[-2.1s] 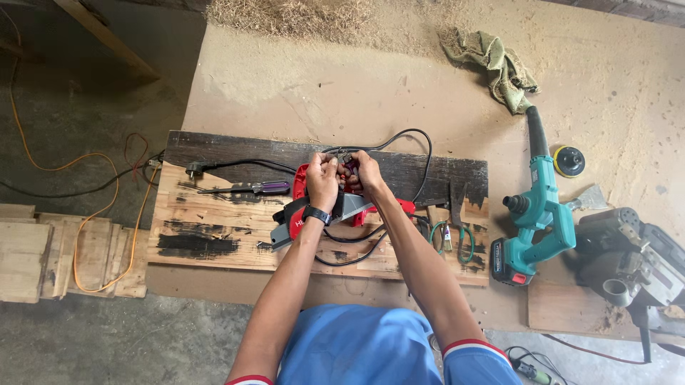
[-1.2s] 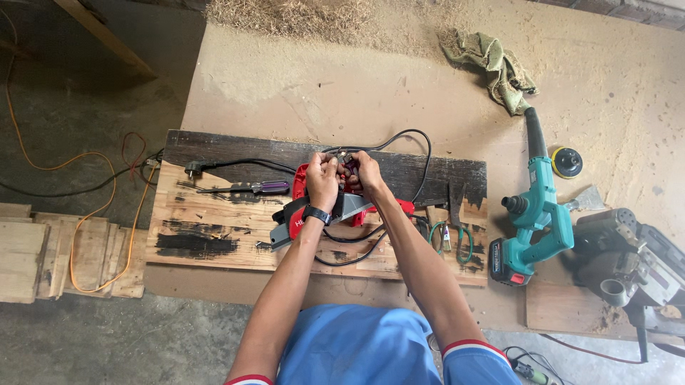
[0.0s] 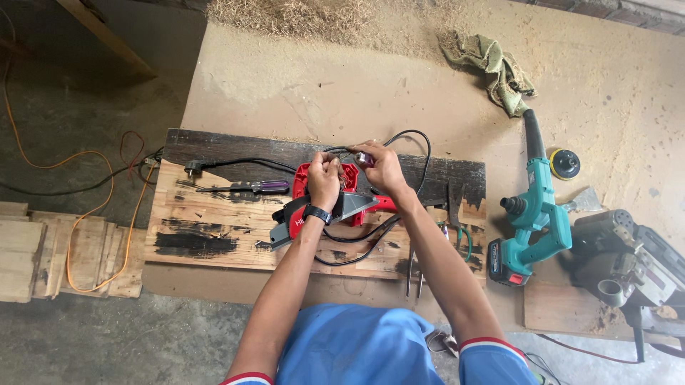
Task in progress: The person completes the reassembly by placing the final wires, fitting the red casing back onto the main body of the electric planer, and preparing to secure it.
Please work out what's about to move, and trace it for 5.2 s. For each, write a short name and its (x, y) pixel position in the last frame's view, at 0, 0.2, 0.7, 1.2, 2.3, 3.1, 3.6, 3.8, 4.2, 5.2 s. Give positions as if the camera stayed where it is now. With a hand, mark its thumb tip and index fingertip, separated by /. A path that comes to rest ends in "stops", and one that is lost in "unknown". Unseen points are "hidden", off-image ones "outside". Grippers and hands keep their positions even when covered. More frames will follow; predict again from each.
purple lighter: (365, 159) (363, 163) (360, 164) (413, 154) (365, 157) (365, 157) (359, 175) (359, 166) (366, 167) (353, 172)
black power cord with wire ends: (385, 143) (382, 146) (381, 145) (375, 145) stops
right hand: (352, 160)/(348, 152) (356, 166)/(356, 165) (357, 164)/(362, 162) (407, 159)/(412, 164) (354, 166)/(355, 167) (351, 165)/(351, 166) (359, 173)/(353, 165) (353, 170)/(355, 171) (360, 169)/(357, 155) (353, 170)/(349, 163)

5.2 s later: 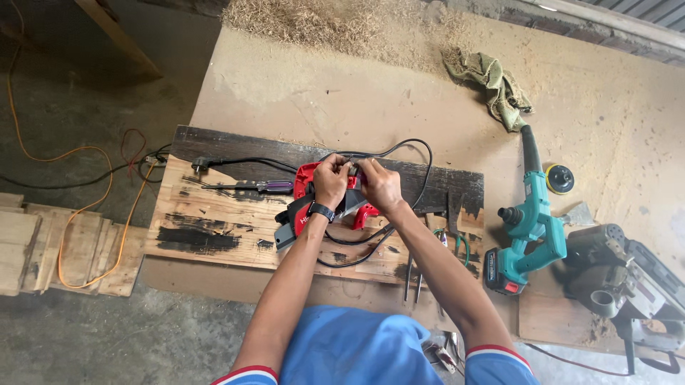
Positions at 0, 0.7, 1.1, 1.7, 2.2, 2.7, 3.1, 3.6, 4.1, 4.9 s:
purple lighter: (359, 174) (355, 169) (371, 164) (372, 161) (367, 154) (367, 155) (368, 152) (374, 158) (376, 159) (367, 149)
black power cord with wire ends: (382, 153) (382, 154) (395, 155) (396, 155) (397, 152) stops
right hand: (359, 172)/(355, 165) (358, 172)/(358, 167) (360, 163)/(356, 167) (356, 164)/(355, 169) (351, 164)/(351, 156) (353, 159)/(353, 162) (355, 162)/(358, 160) (360, 165)/(360, 158) (361, 161)/(361, 159) (356, 157)/(360, 162)

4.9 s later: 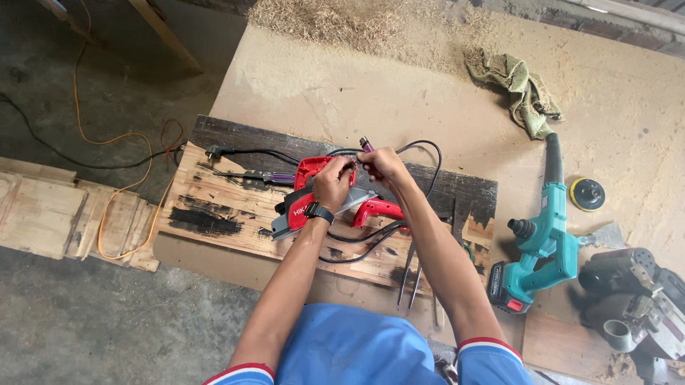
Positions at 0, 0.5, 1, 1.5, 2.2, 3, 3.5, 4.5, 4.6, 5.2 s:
purple lighter: (367, 148) (380, 160) (349, 161) stops
left hand: (351, 169)/(352, 165) (338, 158)/(339, 155) (330, 155)/(336, 158) stops
right hand: (356, 155)/(360, 161) (384, 142)/(368, 153) (343, 146)/(343, 166) (346, 149)/(343, 164) stops

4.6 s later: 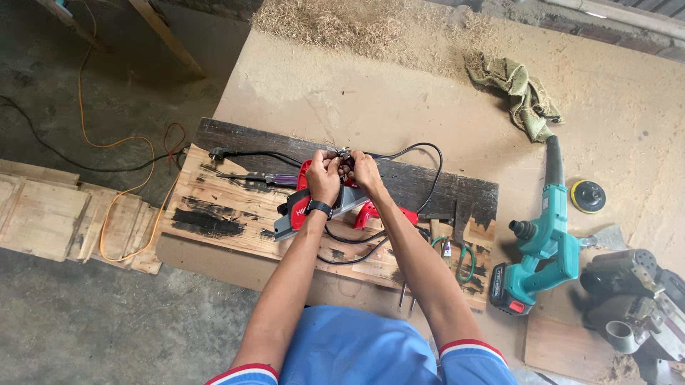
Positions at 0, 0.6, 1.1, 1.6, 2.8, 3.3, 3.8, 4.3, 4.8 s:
purple lighter: (350, 161) (350, 162) (365, 156) (360, 165) (384, 158) (367, 166) (372, 156) (373, 175) (365, 169)
black power cord with wire ends: (392, 156) (392, 157) (399, 153) (400, 153) (405, 146) (395, 152) (397, 150) (390, 152) (391, 153)
left hand: (335, 158)/(335, 156) (335, 159)/(336, 157) (339, 163)/(341, 160) (346, 167)/(349, 163) (343, 163)/(346, 162) (344, 166)/(347, 164) (347, 166)/(351, 161) stops
right hand: (351, 153)/(344, 165) (351, 152)/(344, 166) (355, 160)/(355, 144) (361, 169)/(364, 167) (371, 158)/(370, 150) (364, 169)/(361, 160) (359, 165)/(362, 171) (370, 159)/(366, 169) (358, 152)/(363, 175)

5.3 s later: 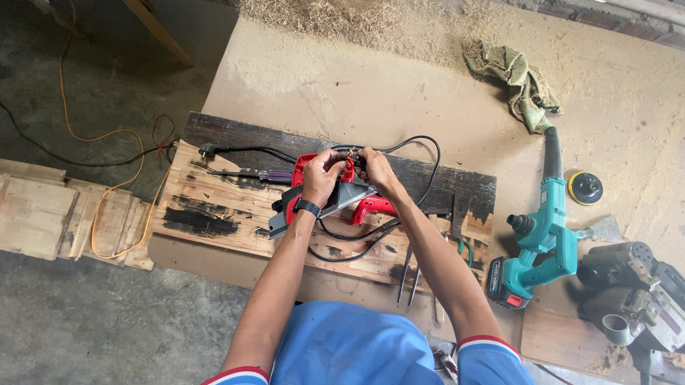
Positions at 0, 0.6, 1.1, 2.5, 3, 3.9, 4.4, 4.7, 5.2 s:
purple lighter: (361, 164) (360, 163) (361, 161) (437, 138) (396, 164) (367, 154) (373, 151) (359, 161) (367, 169)
black power cord with wire ends: (390, 150) (389, 150) (389, 151) (387, 150) (389, 150) (405, 144) (398, 148) (392, 152) (390, 151)
left hand: (343, 162)/(345, 156) (343, 161)/(345, 156) (343, 161)/(344, 156) (340, 166)/(341, 164) (337, 164)/(343, 164) (358, 163)/(357, 160) (344, 160)/(344, 161) (341, 155)/(342, 157) (293, 140)/(287, 140)
right hand: (359, 151)/(355, 166) (359, 149)/(356, 168) (364, 143)/(356, 170) (431, 139)/(437, 141) (391, 171)/(392, 167) (367, 161)/(370, 161) (358, 158)/(358, 162) (342, 167)/(342, 163) (346, 168)/(345, 169)

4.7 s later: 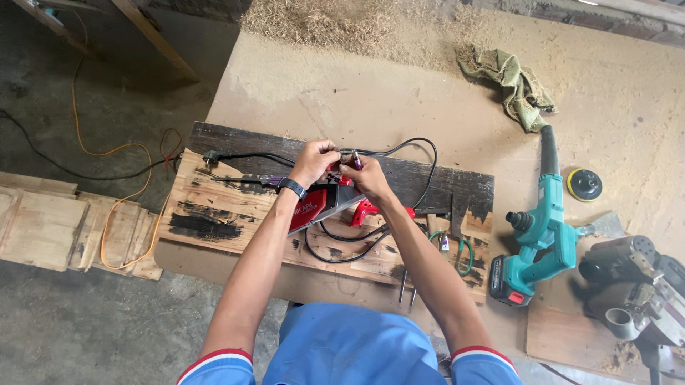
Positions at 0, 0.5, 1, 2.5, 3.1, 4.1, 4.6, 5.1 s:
purple lighter: (356, 161) (364, 168) (345, 168) (341, 166) (338, 166) stops
left hand: (338, 156)/(339, 158) (292, 143)/(287, 144) (328, 135)/(324, 164) (322, 169)/(321, 171) (315, 169)/(319, 166) (322, 160)/(316, 157) (317, 166)/(317, 168) (318, 161)/(319, 168)
right hand: (339, 167)/(339, 163) (344, 168)/(343, 169) (330, 172)/(331, 164) (331, 171)/(329, 168) (329, 170)/(328, 168) stops

